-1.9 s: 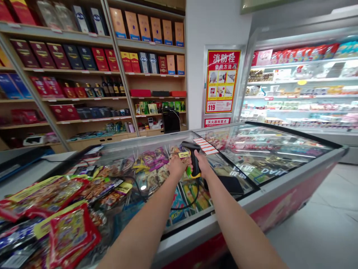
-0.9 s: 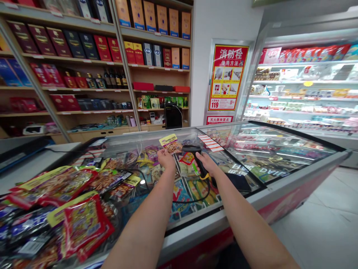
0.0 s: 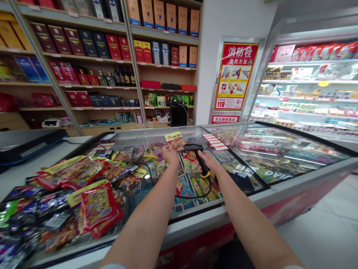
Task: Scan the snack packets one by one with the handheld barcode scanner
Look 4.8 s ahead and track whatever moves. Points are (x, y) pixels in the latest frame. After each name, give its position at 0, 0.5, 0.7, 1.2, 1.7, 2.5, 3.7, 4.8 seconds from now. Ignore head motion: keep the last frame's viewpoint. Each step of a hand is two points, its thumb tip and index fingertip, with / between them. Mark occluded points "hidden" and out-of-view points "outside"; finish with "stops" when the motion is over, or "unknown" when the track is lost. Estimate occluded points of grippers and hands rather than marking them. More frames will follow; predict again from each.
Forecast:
black and yellow barcode scanner: (199, 156) (163, 162) (145, 168) (150, 168) (191, 155) (205, 156) (201, 161) (138, 169)
brown snack packet with yellow header: (176, 141) (124, 144) (88, 158) (90, 182) (84, 189) stops
red snack packet: (191, 156) (191, 156) (191, 156) (191, 156) (189, 153) (186, 148) (180, 144) (81, 157)
left hand: (169, 147)/(170, 147) (117, 150)/(114, 148) (78, 162)/(75, 158) (72, 173)/(75, 167) (169, 157)/(169, 155) (182, 150)/(182, 151) (177, 149)/(177, 150) (71, 164)/(71, 165)
right hand: (196, 150)/(198, 159) (158, 156)/(163, 163) (138, 161)/(143, 168) (143, 162)/(146, 168) (187, 148)/(188, 157) (202, 149)/(203, 157) (196, 155)/(199, 162) (131, 161)/(135, 169)

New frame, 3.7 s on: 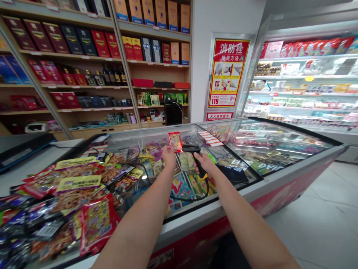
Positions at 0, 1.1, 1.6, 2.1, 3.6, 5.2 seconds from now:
black and yellow barcode scanner: (196, 158) (134, 170) (150, 160) (201, 142) (193, 157) (127, 168)
red snack packet: (175, 142) (71, 161) (56, 175) (56, 175) (56, 175) hidden
bright green snack packet: (211, 158) (211, 158) (211, 158) (211, 158) (174, 145) (76, 164)
left hand: (172, 147)/(172, 148) (60, 169)/(60, 170) (95, 162)/(91, 157) (193, 157)/(191, 154) (165, 143)/(166, 148) (49, 165)/(52, 167)
right hand: (192, 152)/(195, 159) (126, 161)/(130, 170) (144, 152)/(147, 162) (199, 136)/(199, 142) (189, 154)/(191, 158) (119, 160)/(122, 170)

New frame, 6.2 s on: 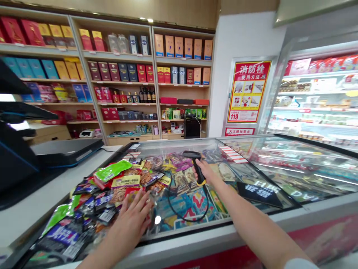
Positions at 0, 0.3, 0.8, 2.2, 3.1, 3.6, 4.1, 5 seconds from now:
black and yellow barcode scanner: (196, 164) (198, 162) (198, 159) (201, 162) (163, 178) (160, 181) (162, 180) (221, 155)
bright green snack packet: (113, 170) (113, 170) (113, 170) (115, 172) (138, 161) (141, 162) (142, 162) (205, 155)
black smartphone: (259, 194) (259, 194) (264, 193) (272, 187) stops
left hand: (149, 218)/(158, 203) (248, 211)/(249, 187) (246, 192)/(261, 184) (114, 176)/(101, 172) (130, 162)/(130, 162) (133, 160)/(134, 159) (133, 162)/(134, 161) (200, 154)/(198, 152)
right hand: (194, 158)/(194, 166) (198, 156)/(197, 164) (198, 154)/(197, 161) (202, 158)/(201, 164) (157, 176)/(161, 179) (156, 180)/(160, 184) (157, 179)/(160, 183) (217, 151)/(219, 157)

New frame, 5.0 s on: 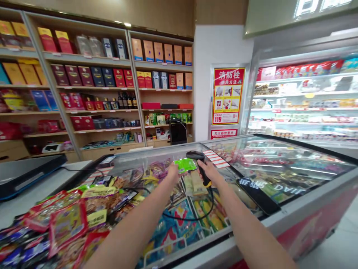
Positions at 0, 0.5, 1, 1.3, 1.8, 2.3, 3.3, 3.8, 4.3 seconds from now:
black and yellow barcode scanner: (201, 164) (200, 166) (200, 168) (200, 169) (142, 193) (142, 196) (139, 202) (172, 180) (212, 165)
red snack packet: (68, 223) (68, 223) (68, 223) (68, 223) (71, 229) (81, 188) (98, 186) (148, 171) (197, 162)
bright green snack packet: (185, 165) (211, 160) (208, 168) stops
left hand: (181, 164)/(179, 161) (203, 158)/(202, 157) (191, 160)/(189, 161) (146, 170)/(142, 167) (78, 233)/(59, 237) (75, 195)/(75, 198) (96, 190)/(96, 192) (144, 172)/(143, 175) (193, 162)/(194, 163)

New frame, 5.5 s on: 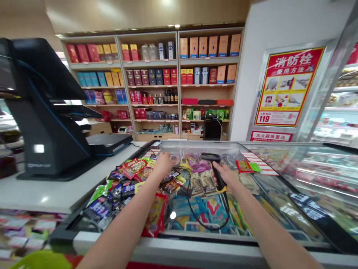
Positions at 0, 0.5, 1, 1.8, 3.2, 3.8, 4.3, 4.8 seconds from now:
black and yellow barcode scanner: (216, 167) (181, 178) (187, 174) (185, 176) (270, 176) (267, 178) (201, 169) (188, 173)
brown snack packet with yellow header: hidden (154, 169) (162, 153) (161, 158) hidden hidden (267, 179) (267, 179)
red snack packet: hidden hidden hidden (144, 168) (144, 168) (144, 168) (144, 168) (152, 168)
left hand: (175, 162)/(170, 158) (155, 177)/(149, 170) (160, 158)/(158, 157) (160, 161)/(157, 159) unknown
right hand: (211, 162)/(214, 169) (175, 172)/(179, 178) (182, 170)/(184, 173) (180, 173)/(184, 178) (266, 169)/(266, 176) (262, 170)/(263, 178) (196, 165)/(199, 171) (182, 170)/(186, 176)

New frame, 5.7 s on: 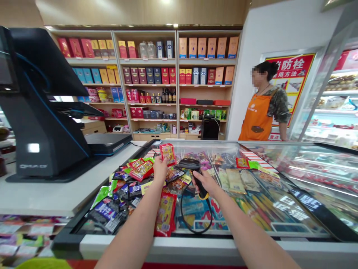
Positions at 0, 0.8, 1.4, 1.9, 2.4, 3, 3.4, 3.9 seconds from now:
black and yellow barcode scanner: (195, 173) (194, 175) (245, 173) (285, 179) (274, 176) (197, 167) (195, 173) (197, 173)
red snack packet: (167, 154) (167, 154) (221, 154) (268, 176) (271, 179) (275, 184) stops
red snack packet: (142, 170) (142, 170) (142, 170) (142, 170) (142, 170) (142, 170) (146, 167) (169, 152)
left hand: (165, 158)/(165, 158) (165, 159)/(165, 159) (215, 157)/(214, 157) (263, 174)/(261, 173) (245, 166)/(242, 164) (158, 162)/(154, 158) (147, 174)/(142, 169) (167, 153)/(167, 152)
right hand: (191, 172)/(194, 175) (190, 173)/(193, 177) (240, 167)/(243, 175) (282, 172)/(281, 181) (270, 170)/(270, 179) (192, 165)/(196, 171) (190, 170)/(194, 176) (193, 169)/(195, 177)

